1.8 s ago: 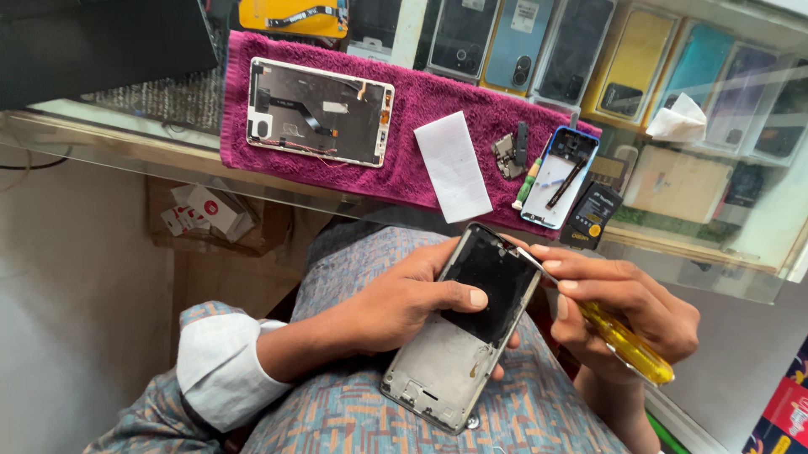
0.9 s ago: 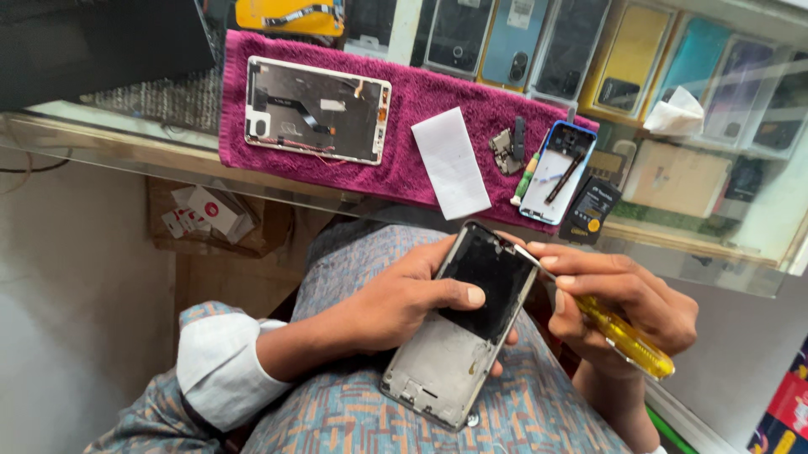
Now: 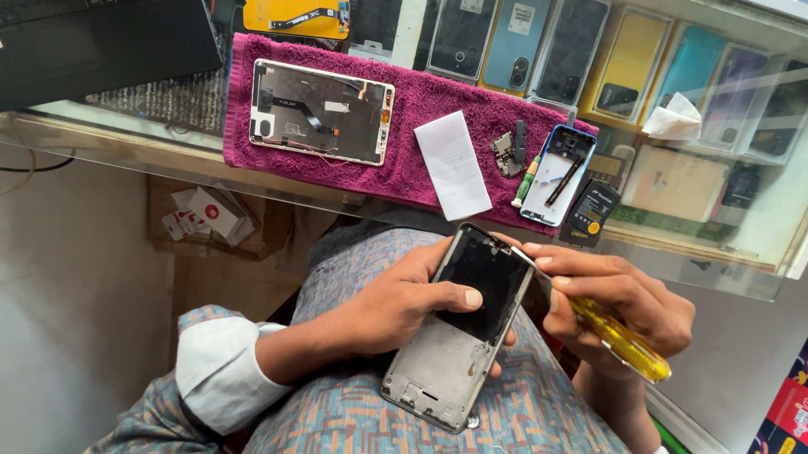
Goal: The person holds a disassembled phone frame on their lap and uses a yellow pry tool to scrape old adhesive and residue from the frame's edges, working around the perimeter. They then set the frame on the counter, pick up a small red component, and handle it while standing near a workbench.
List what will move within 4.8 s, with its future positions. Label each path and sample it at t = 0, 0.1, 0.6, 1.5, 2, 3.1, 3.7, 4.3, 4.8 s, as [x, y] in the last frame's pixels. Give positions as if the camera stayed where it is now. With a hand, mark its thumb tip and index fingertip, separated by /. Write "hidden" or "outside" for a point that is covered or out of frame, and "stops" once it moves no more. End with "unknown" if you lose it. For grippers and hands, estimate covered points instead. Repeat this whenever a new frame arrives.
disassembled phone frame: [457, 328] [456, 330] [457, 337] [456, 346] [453, 333] [430, 276] [429, 281] [447, 297] [447, 302]
yellow-handled pry tool: [600, 323] [599, 322] [602, 336] [576, 263] [529, 267] [517, 147] [526, 139] [588, 270] [583, 286]
left hand: [477, 298]/[515, 257] [476, 300]/[514, 258] [477, 308]/[515, 265] [475, 321]/[514, 277] [479, 313]/[500, 281] [442, 242]/[469, 217] [438, 248]/[463, 223] [460, 263]/[492, 238] [463, 270]/[494, 247]
right hand: [544, 293]/[565, 277] [543, 302]/[563, 279] [544, 305]/[565, 288] [536, 267]/[546, 237] [500, 264]/[516, 245] [496, 147]/[500, 149] [507, 131]/[513, 138] [550, 253]/[564, 228] [537, 260]/[546, 246]

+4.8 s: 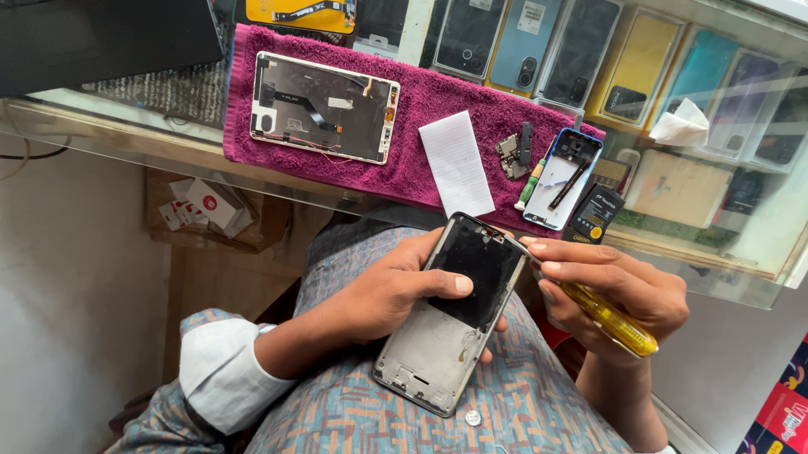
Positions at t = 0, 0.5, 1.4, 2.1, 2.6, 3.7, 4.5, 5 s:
yellow-handled pry tool: [591, 304] [589, 315] [592, 318] [581, 310] [589, 318] [584, 316] [593, 300] [644, 296]
right hand: [544, 274]/[553, 261] [530, 271]/[546, 266] [524, 276]/[543, 269] [528, 269]/[549, 270] [523, 278]/[546, 272] [520, 273]/[542, 274] [540, 260]/[556, 262] [614, 259]/[595, 262]

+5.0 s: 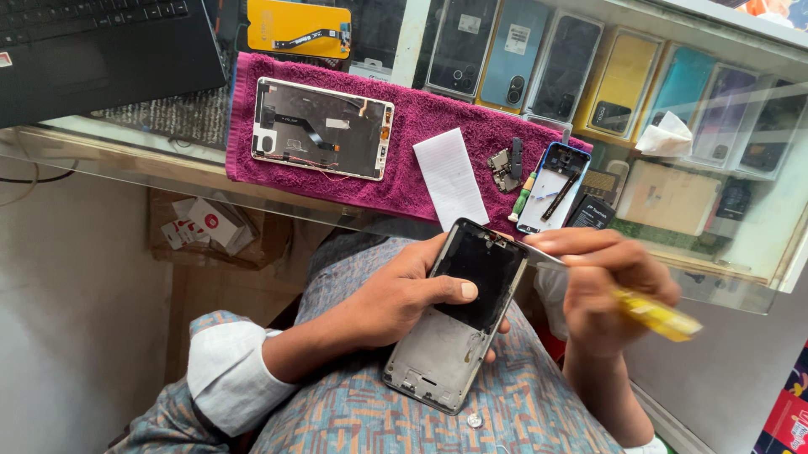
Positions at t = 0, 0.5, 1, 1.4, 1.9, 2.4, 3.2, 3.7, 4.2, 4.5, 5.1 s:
disassembled phone frame: [456, 315] [459, 319] [451, 318] [453, 320] [454, 327] [458, 343] [442, 366] [440, 361] [461, 348] [461, 342] [454, 347]
yellow-handled pry tool: [624, 299] [564, 244] [596, 228] [554, 238] [541, 259] [606, 238] [513, 298] [586, 290] [701, 310] [611, 320] [594, 334]
left hand: [471, 291]/[495, 263] [478, 300]/[508, 265] [469, 300]/[498, 271] [471, 305]/[495, 277] [473, 310]/[499, 281] [475, 326]/[517, 282] [464, 354]/[490, 322] [459, 343]/[496, 307] [477, 331]/[521, 294] [477, 315]/[513, 286] [472, 319]/[508, 287]
right hand: [594, 265]/[578, 268] [527, 253]/[534, 229] [534, 220]/[537, 233] [507, 245]/[516, 236] [512, 240]/[527, 240] [564, 240]/[554, 231] [513, 306]/[513, 282] [534, 255]/[556, 269] [762, 312]/[640, 255] [574, 295]/[572, 264] [541, 293]/[542, 274]

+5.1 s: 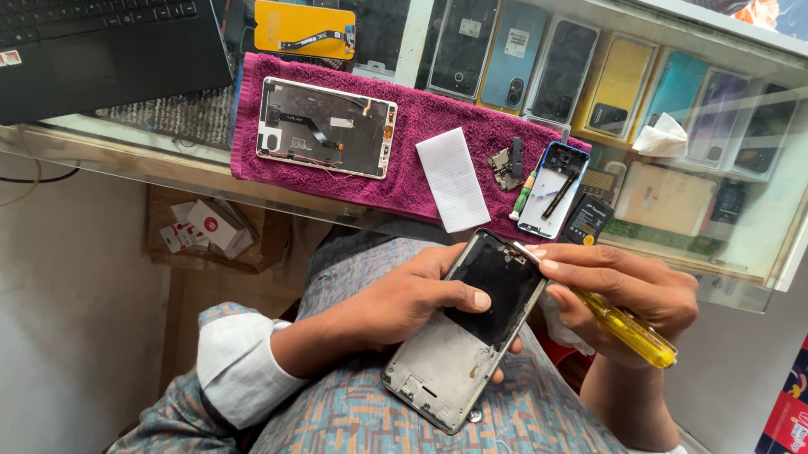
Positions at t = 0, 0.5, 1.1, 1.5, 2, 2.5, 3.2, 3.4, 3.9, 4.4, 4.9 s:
disassembled phone frame: [465, 330] [465, 334] [461, 327] [457, 327] [460, 327] [463, 313] [471, 310] [472, 311] [478, 312] [476, 317] [469, 323]
yellow-handled pry tool: [603, 311] [606, 322] [595, 318] [588, 314] [590, 306] [586, 292] [584, 284] [589, 293] [732, 289] [567, 214] [551, 214]
left hand: [483, 300]/[516, 272] [482, 305]/[514, 280] [481, 304]/[510, 271] [476, 299]/[507, 270] [479, 297]/[510, 270] [483, 286]/[509, 259] [492, 284]/[518, 260] [494, 285]/[522, 257] [497, 286]/[529, 260] [493, 292]/[521, 267] [484, 301]/[514, 278]
right hand: [551, 274]/[551, 256] [551, 281]/[551, 268] [537, 274]/[539, 264] [533, 272]/[536, 261] [533, 266]/[535, 258] [527, 252]/[533, 244] [528, 246]/[536, 237] [529, 244]/[537, 235] [714, 253]/[654, 236] [522, 228]/[517, 225] [514, 241]/[509, 231]

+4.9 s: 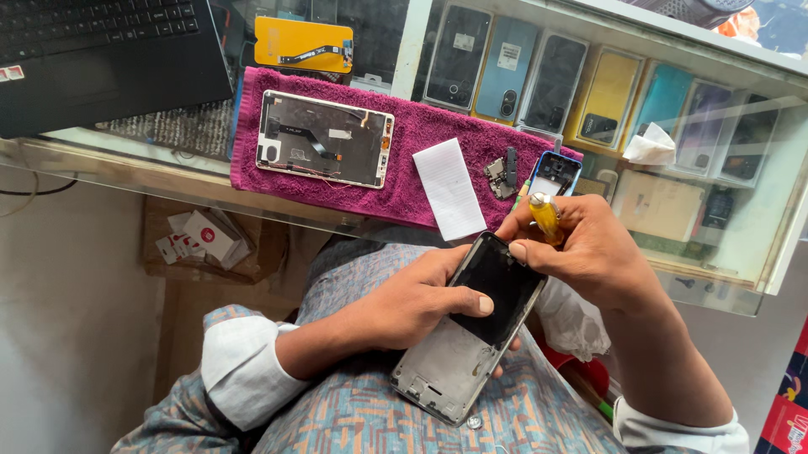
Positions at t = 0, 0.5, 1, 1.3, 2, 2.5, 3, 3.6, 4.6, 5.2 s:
disassembled phone frame: [470, 328] [463, 334] [466, 336] [462, 326] [467, 315] [466, 311] [459, 298] [456, 297] [404, 214] [405, 216]
yellow-handled pry tool: [547, 221] [532, 228] [546, 209] [544, 207] [548, 227] [545, 209] [571, 184] [593, 215] [507, 174] [490, 153]
left hand: [484, 306]/[512, 283] [480, 310]/[508, 281] [481, 313]/[509, 288] [478, 297]/[505, 276] [485, 290]/[507, 269] [485, 285]/[508, 263] [476, 266]/[500, 250] [476, 262]/[497, 249] [412, 191]/[424, 169] [409, 190]/[424, 176]
right hand: [512, 248]/[507, 238] [496, 242]/[497, 243] [513, 225]/[509, 233] [513, 224]/[506, 223] [522, 217]/[530, 225] [516, 229]/[511, 228] [544, 191]/[537, 202] [558, 210]/[544, 211] [504, 181]/[517, 156] [549, 174]/[549, 174]

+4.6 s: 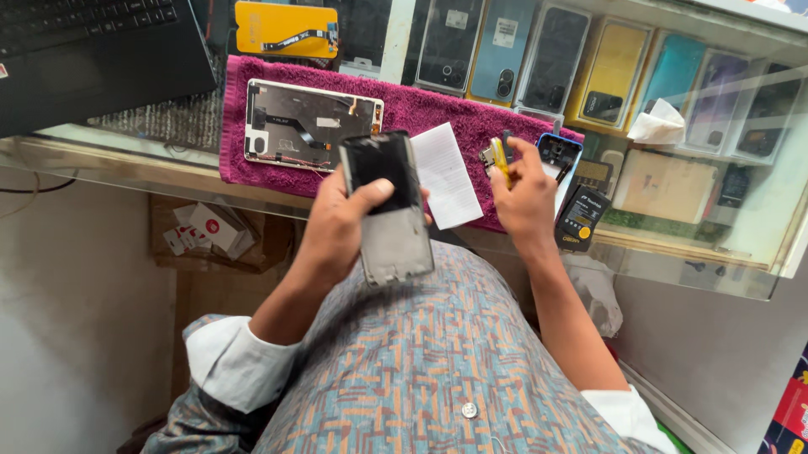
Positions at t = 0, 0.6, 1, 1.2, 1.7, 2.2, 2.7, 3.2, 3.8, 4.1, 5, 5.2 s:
disassembled phone frame: [386, 208] [390, 208] [430, 199] [429, 199] [416, 196] [445, 176] [460, 182] [479, 184] stops
yellow-handled pry tool: [500, 160] [482, 139] stops
left hand: [388, 186]/[401, 163] [387, 184]/[403, 169] [428, 176]/[443, 164] [430, 179]/[442, 161] [415, 176]/[421, 161] [451, 163]/[441, 148] [467, 166]/[461, 157] [530, 206]/[530, 204] [562, 220]/[560, 223] [572, 226]/[569, 227] [582, 248]/[580, 244] [583, 242]/[582, 240]
right hand: [494, 168]/[508, 142] [541, 160]/[543, 160] [496, 193]/[496, 192] [489, 174]/[491, 168] [479, 157]/[484, 153] [511, 173]/[513, 168] [518, 182]/[522, 176] [544, 219]/[550, 208] [575, 237]/[584, 229] [589, 235]/[594, 229] [596, 259]/[604, 247] [586, 244]/[594, 238]

